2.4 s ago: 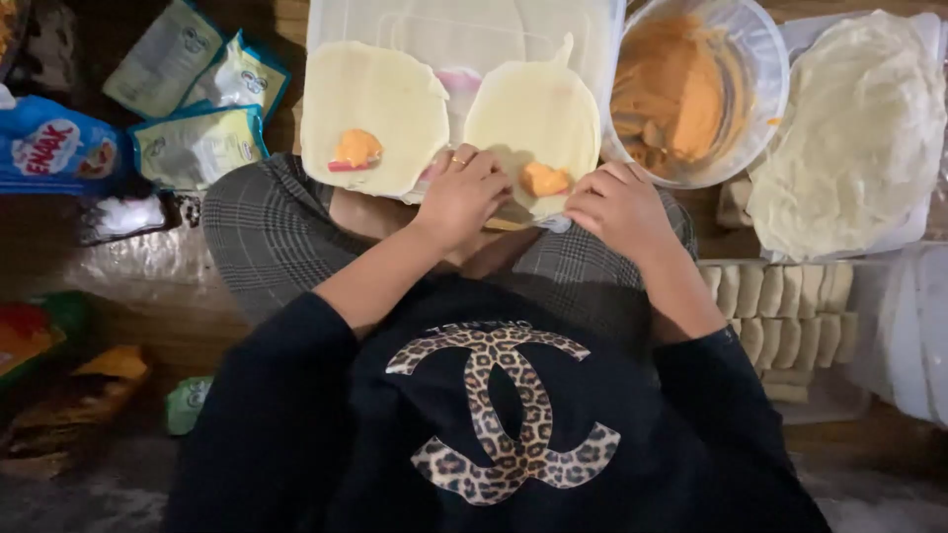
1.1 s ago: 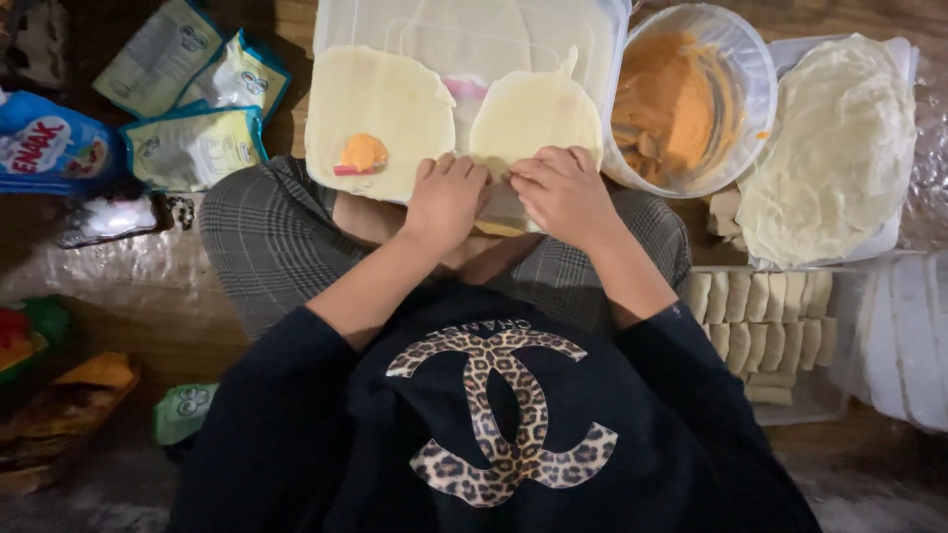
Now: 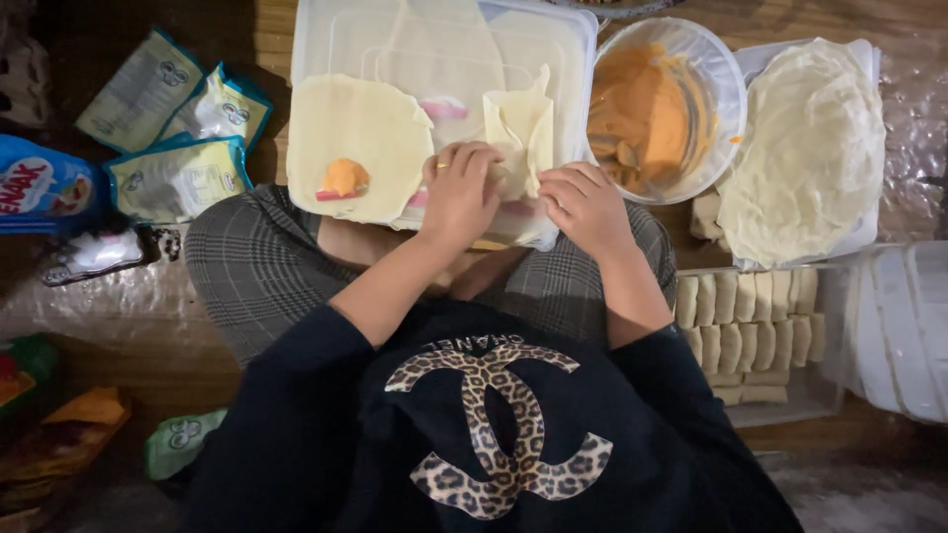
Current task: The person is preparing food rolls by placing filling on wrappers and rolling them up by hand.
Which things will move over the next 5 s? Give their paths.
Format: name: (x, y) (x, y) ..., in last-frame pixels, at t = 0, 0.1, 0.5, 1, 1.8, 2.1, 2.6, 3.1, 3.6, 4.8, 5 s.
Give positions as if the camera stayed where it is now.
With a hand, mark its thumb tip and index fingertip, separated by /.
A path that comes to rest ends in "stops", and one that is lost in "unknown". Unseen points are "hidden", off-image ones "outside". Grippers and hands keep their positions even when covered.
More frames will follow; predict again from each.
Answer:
filled pastry wrapper roll: (518, 145) (519, 143) (518, 137) (520, 140) (519, 143) (520, 138) (519, 127) (524, 117) (519, 85) (552, 125) (551, 129)
left hand: (499, 190)/(498, 160) (493, 190)/(495, 165) (529, 196)/(509, 139) (527, 189)/(504, 131) (515, 200)/(506, 181) (511, 180)/(502, 161) (492, 150)/(491, 137) (495, 134)/(496, 124) (491, 78)/(488, 63) (453, 70)/(568, 74) (454, 85)/(566, 73)
right hand: (536, 193)/(536, 190) (540, 190)/(539, 185) (552, 143)/(560, 130) (547, 125)/(559, 125) (531, 190)/(534, 168) (537, 178)/(542, 156) (546, 142)/(547, 129) (544, 141)/(540, 115) (552, 72)/(546, 66) (522, 235)/(536, 122) (533, 240)/(589, 125)

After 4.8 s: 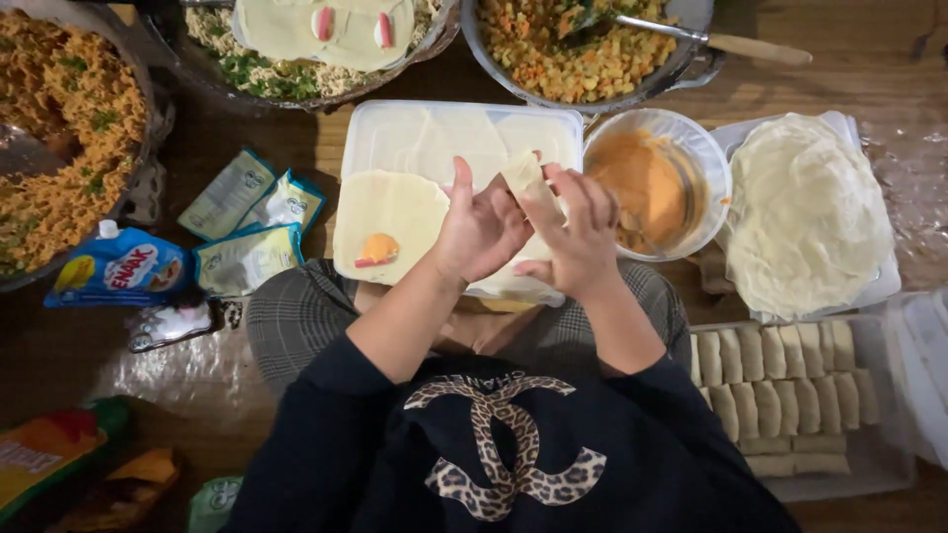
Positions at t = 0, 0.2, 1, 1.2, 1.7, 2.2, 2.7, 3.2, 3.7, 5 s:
filled pastry wrapper roll: (532, 192) (530, 195) (755, 290) (805, 310) (858, 340) hidden hidden hidden hidden hidden
left hand: (455, 160)/(540, 156) (457, 170)/(542, 157) (662, 222)/(712, 299) (670, 290)/(676, 312) (576, 261)/(581, 277) (376, 201)/(372, 193) (328, 254)/(317, 249) (328, 274)/(318, 269) (329, 232)/(326, 233) (328, 257)/(336, 245)
right hand: (515, 278)/(520, 191) (522, 279)/(552, 188) (767, 314)/(733, 269) (830, 306)/(805, 285) (847, 344)/(858, 341) (833, 357)/(841, 337) (436, 281)/(432, 266) (370, 261)/(368, 257) (340, 244)/(338, 239) (394, 238)/(395, 236)

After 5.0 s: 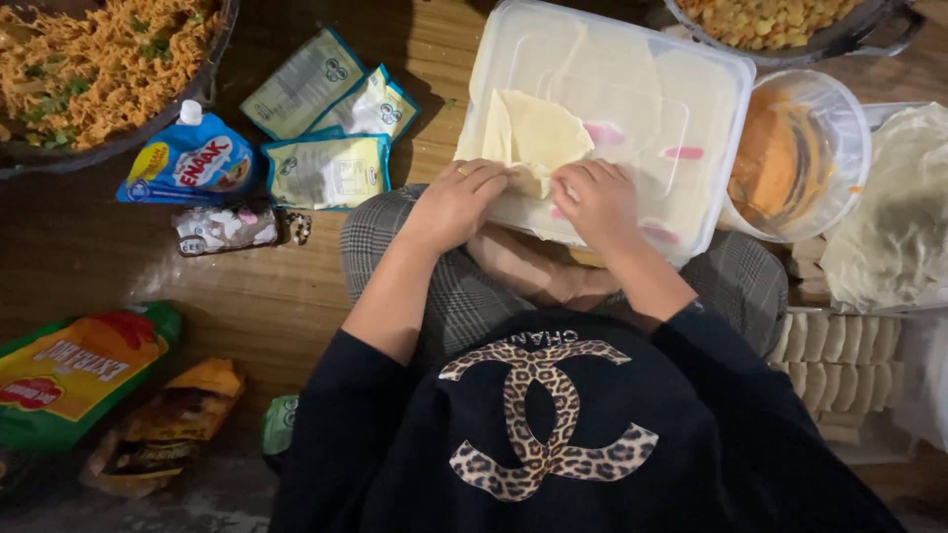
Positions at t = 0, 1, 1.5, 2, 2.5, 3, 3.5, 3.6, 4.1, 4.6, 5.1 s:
filled pastry wrapper roll: (533, 142) (518, 140) (519, 140) (519, 138) (520, 132) (525, 120) (529, 124) (532, 132) (536, 144) (543, 125) (578, 183)
left hand: (496, 195)/(506, 182) (520, 208)/(521, 180) (492, 196)/(501, 161) (493, 189)/(501, 158) (507, 154)/(498, 121) (500, 116)/(502, 101) (507, 142)/(511, 112) (516, 155)/(515, 121) (512, 162)/(508, 137) (512, 141)/(524, 114) (530, 138)/(618, 141)
right hand: (554, 181)/(558, 179) (533, 133)/(531, 117) (514, 167)/(520, 150) (516, 185)/(519, 165) (533, 158)/(533, 143) (553, 119)/(549, 110) (546, 137)/(542, 114) (549, 143)/(544, 123) (564, 154)/(563, 140) (560, 140)/(560, 113) (597, 197)/(614, 138)

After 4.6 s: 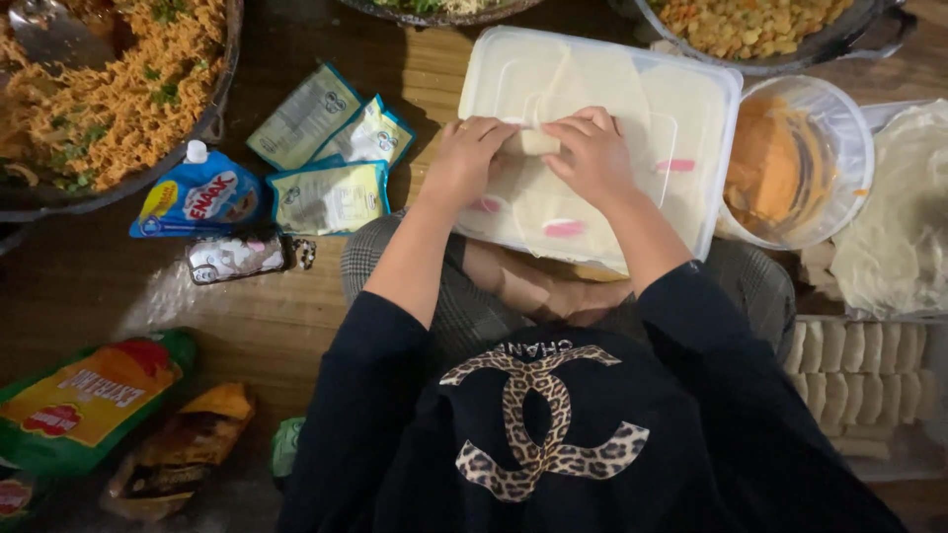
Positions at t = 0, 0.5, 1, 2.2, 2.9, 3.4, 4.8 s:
filled pastry wrapper roll: (533, 142) (575, 203) (635, 219) outside (928, 329) hidden hidden
translucent rectangular plastic lid: (595, 152) (595, 152) (595, 152) (595, 152) (595, 152) (595, 152) outside
left hand: (501, 160)/(511, 133) (505, 159)/(594, 157) (563, 180)/(636, 164) (810, 294)/(783, 298) (656, 217)/(643, 212) (470, 195)/(455, 184) (431, 37)/(431, 48)
right hand: (547, 157)/(545, 131) (573, 213)/(586, 154) (634, 291)/(664, 181) outside (928, 339)/(930, 332) (763, 252)/(762, 232) outside

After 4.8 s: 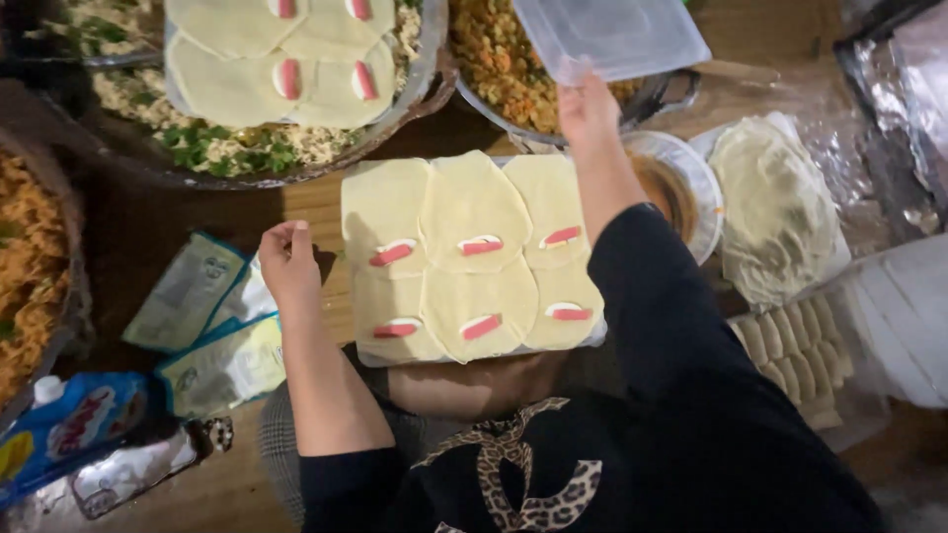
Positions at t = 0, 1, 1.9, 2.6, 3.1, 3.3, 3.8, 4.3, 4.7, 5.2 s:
translucent rectangular plastic lid: (610, 22) hidden hidden hidden (526, 83) stops
small clear plastic spoon: hidden (684, 216) (617, 234) (584, 212) (673, 220) (661, 220) (581, 236) (596, 211) (591, 224) (578, 246)
left hand: (297, 224)/(301, 231) (338, 229)/(335, 233) (316, 232)/(317, 240) (317, 244)/(313, 235) (319, 234)/(320, 246) (333, 234)/(329, 242) (347, 225)/(344, 238) (333, 227)/(331, 234) (329, 231)/(324, 238) (335, 230)/(331, 242)
right hand: (582, 63)/(583, 66) (708, 237)/(703, 236) (662, 251)/(651, 247) (629, 244)/(622, 234) (695, 236)/(684, 236) (684, 222)/(687, 218) (620, 246)/(610, 251) (633, 227)/(627, 227) (641, 256)/(632, 239) (635, 266)/(623, 258)

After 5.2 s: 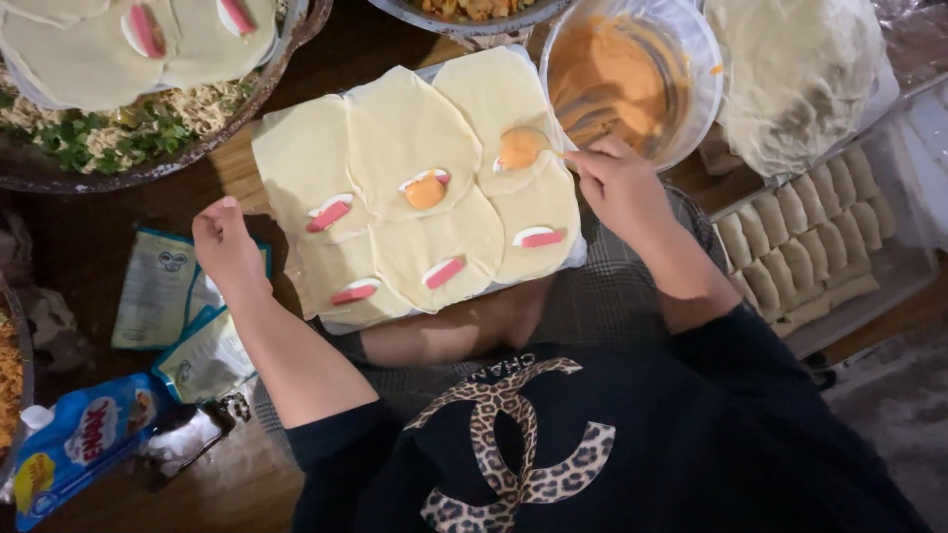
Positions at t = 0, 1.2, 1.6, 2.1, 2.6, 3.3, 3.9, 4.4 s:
small clear plastic spoon: (536, 150) (570, 126) (583, 98) (550, 245) (640, 93) (567, 125) (521, 184) (548, 154)
right hand: (586, 167)/(570, 160) (595, 133)/(585, 135) (609, 133)/(601, 122) (597, 261)/(581, 250) (662, 121)/(653, 110) (591, 129)/(582, 135) (564, 214)/(551, 199) (596, 201)/(579, 172)

